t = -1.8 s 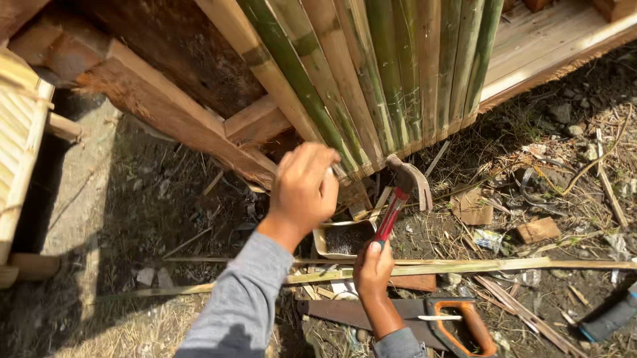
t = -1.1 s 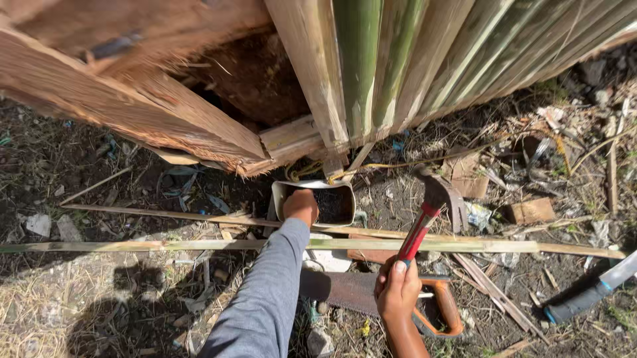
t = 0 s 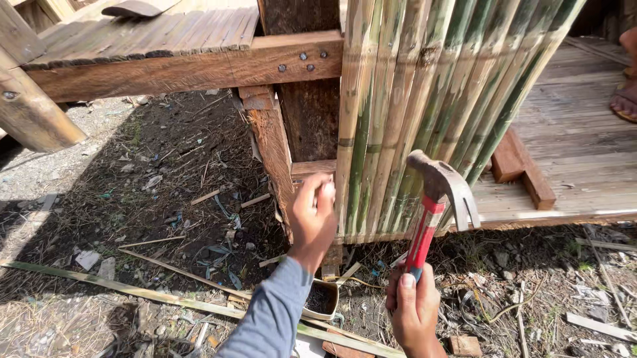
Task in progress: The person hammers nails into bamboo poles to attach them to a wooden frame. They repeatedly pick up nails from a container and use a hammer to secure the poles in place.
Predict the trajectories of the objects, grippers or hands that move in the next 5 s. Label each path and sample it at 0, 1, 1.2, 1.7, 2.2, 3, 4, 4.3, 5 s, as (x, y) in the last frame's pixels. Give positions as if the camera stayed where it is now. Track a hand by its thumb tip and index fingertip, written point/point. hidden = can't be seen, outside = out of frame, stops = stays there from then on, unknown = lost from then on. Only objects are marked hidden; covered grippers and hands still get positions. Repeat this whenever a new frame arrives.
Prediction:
red-handled claw hammer: (422, 239) (353, 208) (363, 278) (395, 211) (425, 155) outside (275, 11) (310, 27) (309, 53)
left hand: (327, 187)/(330, 183) (302, 112)/(299, 109) (302, 116)/(299, 114) (291, 19)/outside outside outside outside outside outside
right hand: (408, 274)/(400, 265) (332, 246)/(345, 245) (334, 290)/(347, 246) (385, 241)/(379, 249) (420, 175)/(401, 196) outside/(243, 16) outside/(218, 22) (270, 24)/(251, 36) (269, 47)/(243, 49)

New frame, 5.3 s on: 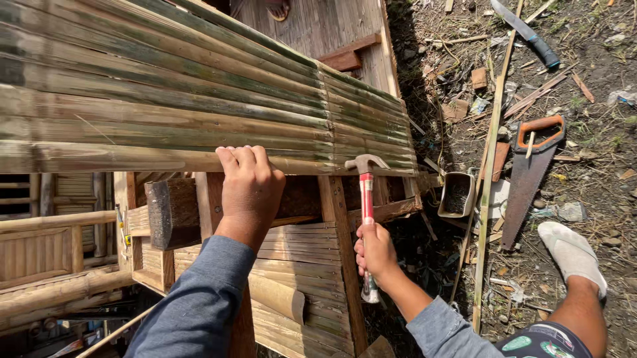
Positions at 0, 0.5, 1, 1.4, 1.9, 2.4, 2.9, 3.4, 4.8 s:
red-handled claw hammer: (367, 209) (423, 231) (397, 217) (416, 216) (485, 223) (490, 210) (494, 223) (489, 216) (348, 173)
left hand: (261, 172)/(250, 160) (265, 174)/(252, 162) (268, 177)/(259, 168) (366, 187)/(366, 170) (426, 190)/(423, 190) (430, 214)/(425, 214) (424, 214)/(428, 214) (425, 190)/(425, 189) (266, 138)/(265, 130)
right hand: (372, 227)/(362, 244) (399, 228)/(381, 236) (395, 225)/(378, 238) (423, 227)/(412, 244) (494, 228)/(492, 244) (488, 210)/(493, 228) (492, 230)/(490, 243) (495, 228)/(494, 243) (340, 185)/(334, 197)

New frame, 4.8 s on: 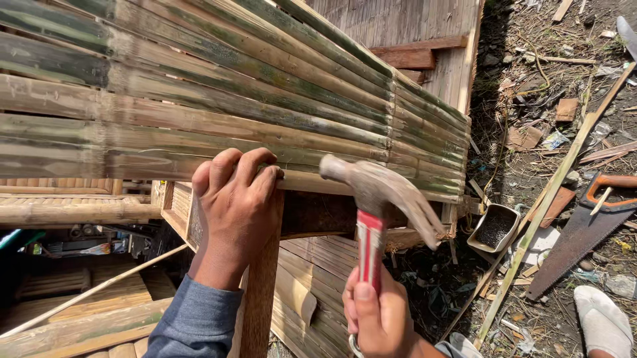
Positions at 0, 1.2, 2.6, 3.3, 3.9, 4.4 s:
red-handled claw hammer: (370, 254) (363, 229) (427, 293) (422, 300) (457, 335) (353, 271)
small metal nail: (278, 170) (243, 228) (243, 228) hidden hidden hidden
left hand: (277, 181)/(276, 172) (193, 163)/(197, 157) (220, 165)/(226, 147) (222, 178)/(231, 155) (223, 179)/(232, 159) (233, 169)/(238, 148)
right hand: (354, 271)/(344, 277) (361, 256)/(353, 265) (388, 306)/(371, 311) (371, 307)/(361, 308) (384, 333)/(367, 318) (346, 295)/(345, 292)

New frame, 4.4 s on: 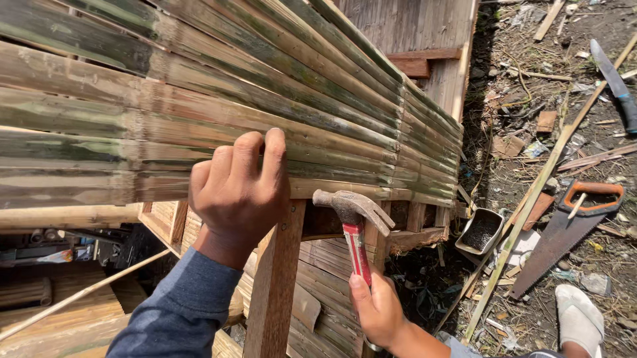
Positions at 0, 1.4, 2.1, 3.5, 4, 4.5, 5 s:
red-handled claw hammer: (359, 257) (417, 303) outside outside outside outside outside
left hand: (262, 150)/(268, 129) (294, 220)/(293, 219) outside outside outside outside outside
right hand: (354, 279)/(351, 278) (411, 312)/(408, 325) outside outside outside outside outside

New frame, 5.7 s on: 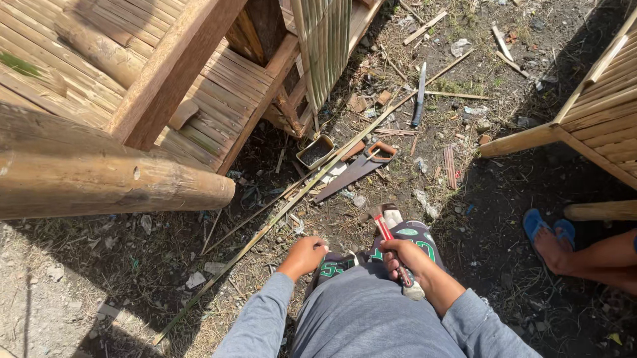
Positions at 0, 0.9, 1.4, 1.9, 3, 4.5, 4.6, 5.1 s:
red-handled claw hammer: (388, 241) (491, 131) (497, 127) (474, 132) (392, 186) (406, 181) stops
long green bamboo strip: (276, 218) (276, 218) (276, 218) (276, 218) (326, 213) (399, 142) (403, 137) (408, 108)
left hand: (327, 251)/(324, 248) (348, 66)/(325, 61) (318, 33)/(310, 56) (342, 28)/(336, 33) (337, 207)/(329, 202) (384, 182)/(376, 187) (390, 174)/(382, 178) (390, 158)/(385, 155)
right hand: (382, 244)/(383, 249) (467, 160)/(470, 162) (478, 154)/(482, 156) (471, 159)/(472, 162) (399, 187)/(391, 187) (425, 116)/(417, 116) (417, 128)/(410, 127) (431, 107)/(427, 102)

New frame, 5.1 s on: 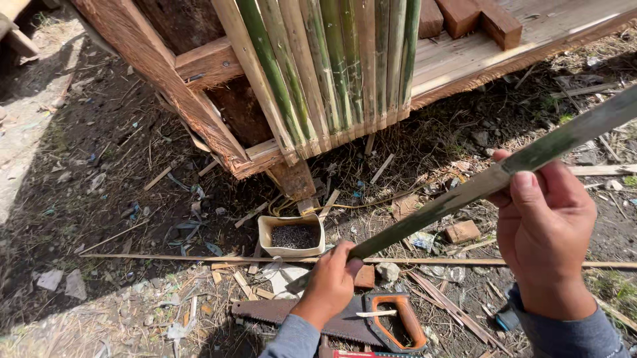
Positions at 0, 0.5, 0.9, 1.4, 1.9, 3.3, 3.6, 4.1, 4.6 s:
red-handled claw hammer: (363, 354) (363, 354) (334, 342) (311, 333) (299, 357) (286, 180) (277, 180) (282, 180) (286, 178)
long green bamboo strip: (483, 185) (240, 87) (205, 81) (244, 157) (205, 111) (214, 50) (216, 54) (224, 60) (242, 41)
left hand: (356, 260)/(355, 249) (266, 146)/(267, 144) (223, 99)/(229, 100) (259, 173)/(260, 172) (232, 136)/(234, 132) (249, 110)/(245, 112) (255, 108)/(246, 120) (259, 107)/(259, 108) (261, 106)/(259, 108)
right hand: (522, 177)/(517, 157) (346, 286)/(343, 279) (290, 344)/(299, 340) (301, 345)/(303, 326) outside/(315, 357) (278, 165)/(286, 167) (276, 163)/(276, 166) (278, 163)/(280, 166) (278, 165)/(280, 170)

